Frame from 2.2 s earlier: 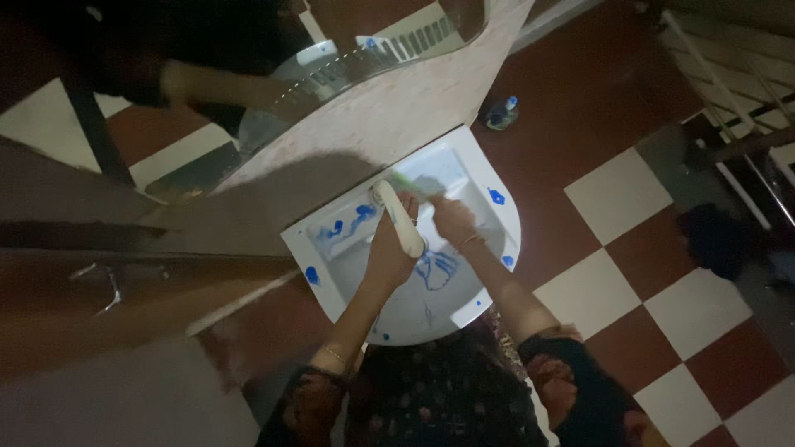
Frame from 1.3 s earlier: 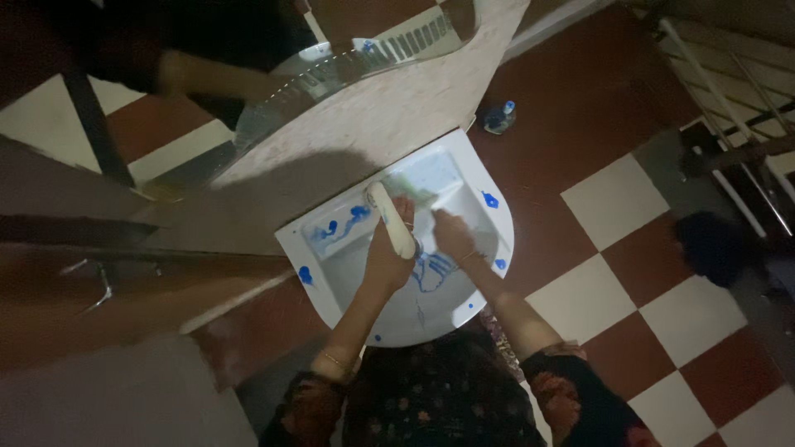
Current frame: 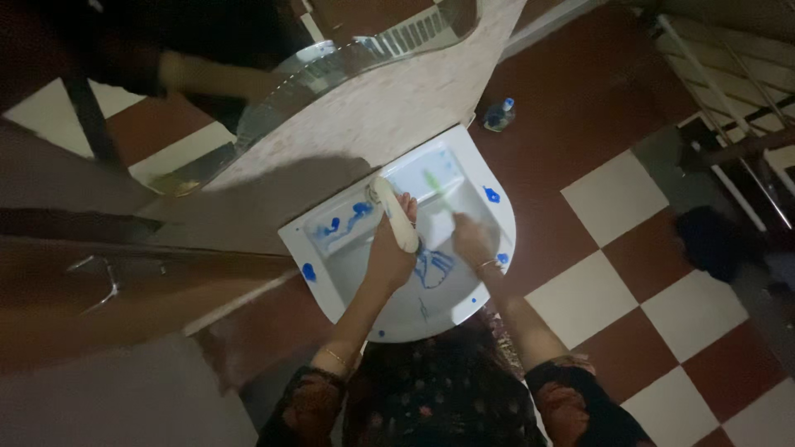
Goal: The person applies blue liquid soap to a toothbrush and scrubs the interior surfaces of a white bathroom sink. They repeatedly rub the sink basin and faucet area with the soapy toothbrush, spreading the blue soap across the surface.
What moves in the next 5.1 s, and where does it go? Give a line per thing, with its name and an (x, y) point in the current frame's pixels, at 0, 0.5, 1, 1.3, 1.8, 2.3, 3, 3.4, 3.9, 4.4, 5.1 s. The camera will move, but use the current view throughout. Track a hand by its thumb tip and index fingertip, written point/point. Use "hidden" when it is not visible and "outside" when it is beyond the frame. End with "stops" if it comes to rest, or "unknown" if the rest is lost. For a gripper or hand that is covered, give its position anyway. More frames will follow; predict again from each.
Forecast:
green toothbrush: (441, 196) (461, 194) (460, 196) (441, 200) (454, 187) (457, 189) (464, 183) (460, 186) (461, 172) (447, 170) (450, 177)
left hand: (410, 242)/(410, 199) (407, 243)/(411, 202) (404, 245)/(412, 202) (406, 241)/(411, 203) (406, 243)/(407, 207) (408, 243)/(408, 207) (407, 247)/(408, 209) (409, 233)/(410, 201) (417, 228)/(418, 199) (425, 236)/(419, 200) (424, 238)/(412, 199)
right hand: (456, 224)/(455, 220) (471, 222)/(469, 224) (467, 232)/(467, 217) (459, 233)/(457, 229) (467, 218)/(468, 212) (471, 218)/(470, 214) (476, 207)/(479, 210) (473, 207)/(477, 211) (470, 204)/(468, 199) (457, 196)/(460, 192) (453, 205)/(454, 199)

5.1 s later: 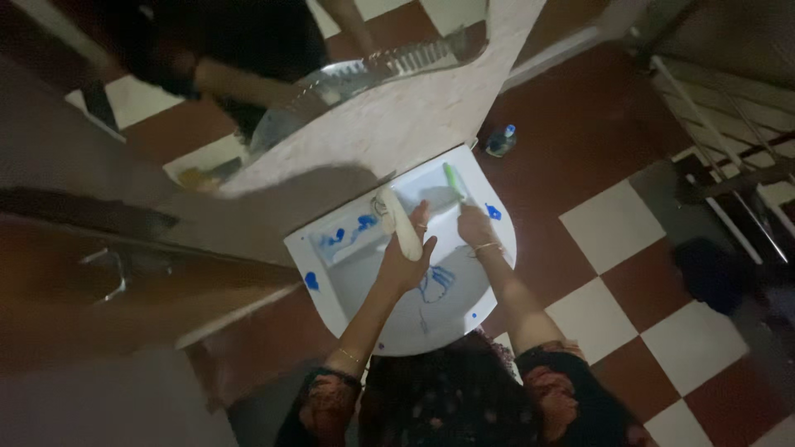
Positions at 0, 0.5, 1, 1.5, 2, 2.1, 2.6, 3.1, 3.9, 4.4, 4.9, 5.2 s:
green toothbrush: (457, 186) (439, 195) (442, 198) (458, 174) (422, 196) (438, 193) (417, 198) (423, 205) (435, 196) (442, 193) (442, 195) (455, 181)
left hand: (435, 240)/(425, 202) (435, 232)/(417, 196) (428, 230)/(414, 192) (423, 228)/(412, 191) (426, 225)/(413, 192) (426, 226)/(413, 191) (422, 230)/(410, 196) (422, 230)/(409, 195) (423, 232)/(417, 203) stops
right hand: (460, 213)/(460, 208) (454, 223)/(452, 213) (462, 224)/(460, 214) (466, 204)/(464, 199) (442, 224)/(439, 209) (447, 220)/(447, 209) (435, 220)/(431, 217) (443, 229)/(438, 218) (455, 221)/(452, 215) (459, 213)/(458, 211) (459, 215)/(459, 211) (468, 206)/(467, 204)

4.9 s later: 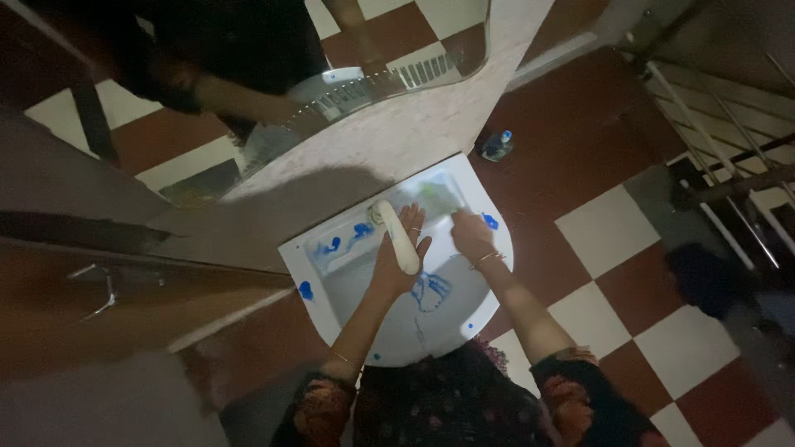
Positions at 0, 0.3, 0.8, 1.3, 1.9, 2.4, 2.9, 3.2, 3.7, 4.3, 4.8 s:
green toothbrush: (442, 202) (455, 188) (449, 198) (461, 194) (455, 188) (460, 198) (470, 182) (460, 184) (467, 177) (473, 173) (473, 184)
left hand: (428, 238)/(419, 209) (428, 238)/(421, 208) (431, 229)/(422, 201) (430, 225)/(421, 197) (428, 223)/(419, 195) (429, 221)/(420, 195) (432, 221)/(425, 194) (438, 220)/(430, 194) (445, 222)/(436, 196) stops
right hand: (459, 222)/(459, 218) (469, 214)/(467, 212) (468, 219)/(468, 218) (477, 208)/(480, 210) (466, 206)/(473, 209) (472, 218)/(479, 219) (486, 202)/(491, 201) (479, 197)/(485, 197) (486, 192)/(487, 193) (487, 188)/(490, 188) (490, 194)/(495, 193)

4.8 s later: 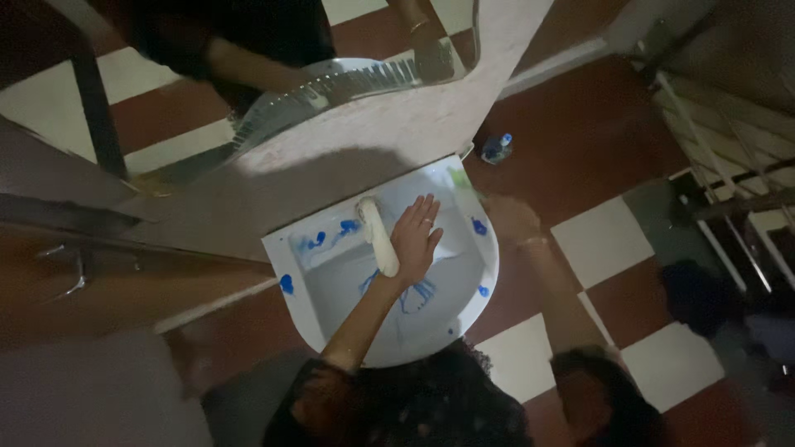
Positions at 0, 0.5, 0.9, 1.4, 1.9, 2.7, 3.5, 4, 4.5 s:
green toothbrush: (472, 190) (496, 210) (496, 205) (483, 218) (493, 190) (474, 183) (472, 161) (462, 179) (458, 181)
left hand: (438, 233)/(436, 203) (442, 238)/(440, 210) (449, 240)/(444, 213) (461, 243)/(451, 216) (464, 243)/(454, 216) (467, 231)/(455, 205) (465, 216)/(441, 199) (469, 216)/(437, 214) (485, 224)/(454, 233)
right hand: (488, 202)/(494, 201) (516, 213)/(525, 216) (516, 213)/(527, 209) (501, 204)/(508, 198) (505, 186)/(511, 180) (492, 176)/(496, 171) (491, 165)/(490, 161) (480, 169)/(485, 173) (484, 170)/(473, 172)

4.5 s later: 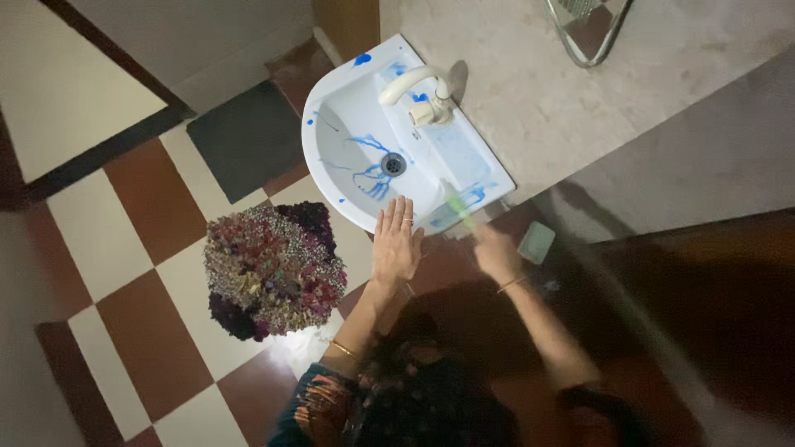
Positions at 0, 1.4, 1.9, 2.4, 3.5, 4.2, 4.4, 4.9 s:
green toothbrush: (463, 214) (472, 198) (461, 198) (459, 198) (485, 173) (478, 188) (482, 185) (468, 192)
left hand: (421, 228)/(406, 198) (434, 236)/(418, 206) (437, 235)/(419, 205) (437, 235)/(420, 203) (446, 238)/(426, 204) (445, 231)/(429, 199) (442, 234)/(428, 202) (441, 236)/(426, 206)
right hand: (480, 235)/(476, 230) (486, 221)/(482, 213) (484, 219)/(479, 209) (477, 219)/(477, 225) (490, 188)/(494, 190) (488, 201)/(486, 204) stops

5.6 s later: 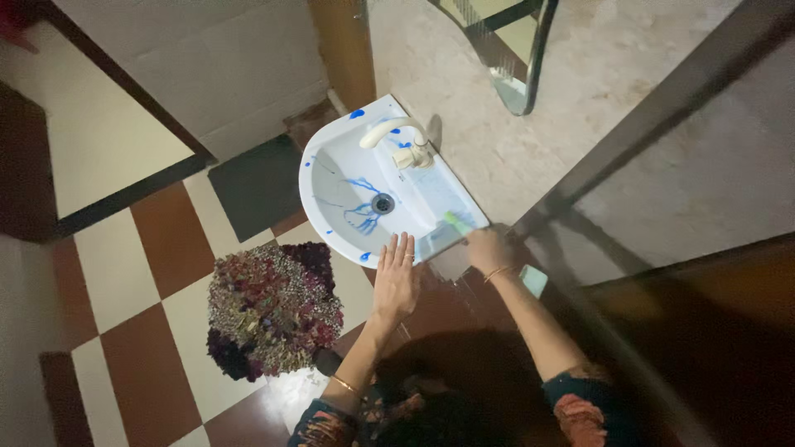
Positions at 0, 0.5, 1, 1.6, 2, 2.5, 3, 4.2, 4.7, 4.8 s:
green toothbrush: (461, 225) (460, 223) (468, 221) (466, 222) (471, 217) (468, 231) (484, 227) (468, 225) (468, 232) (472, 223)
right hand: (469, 240)/(472, 253) (473, 234)/(473, 236) (475, 238)/(477, 241) (481, 239)/(483, 244) (479, 234)/(480, 240) (480, 241)/(480, 239) (490, 249)/(488, 249) (480, 245)/(480, 251) stops

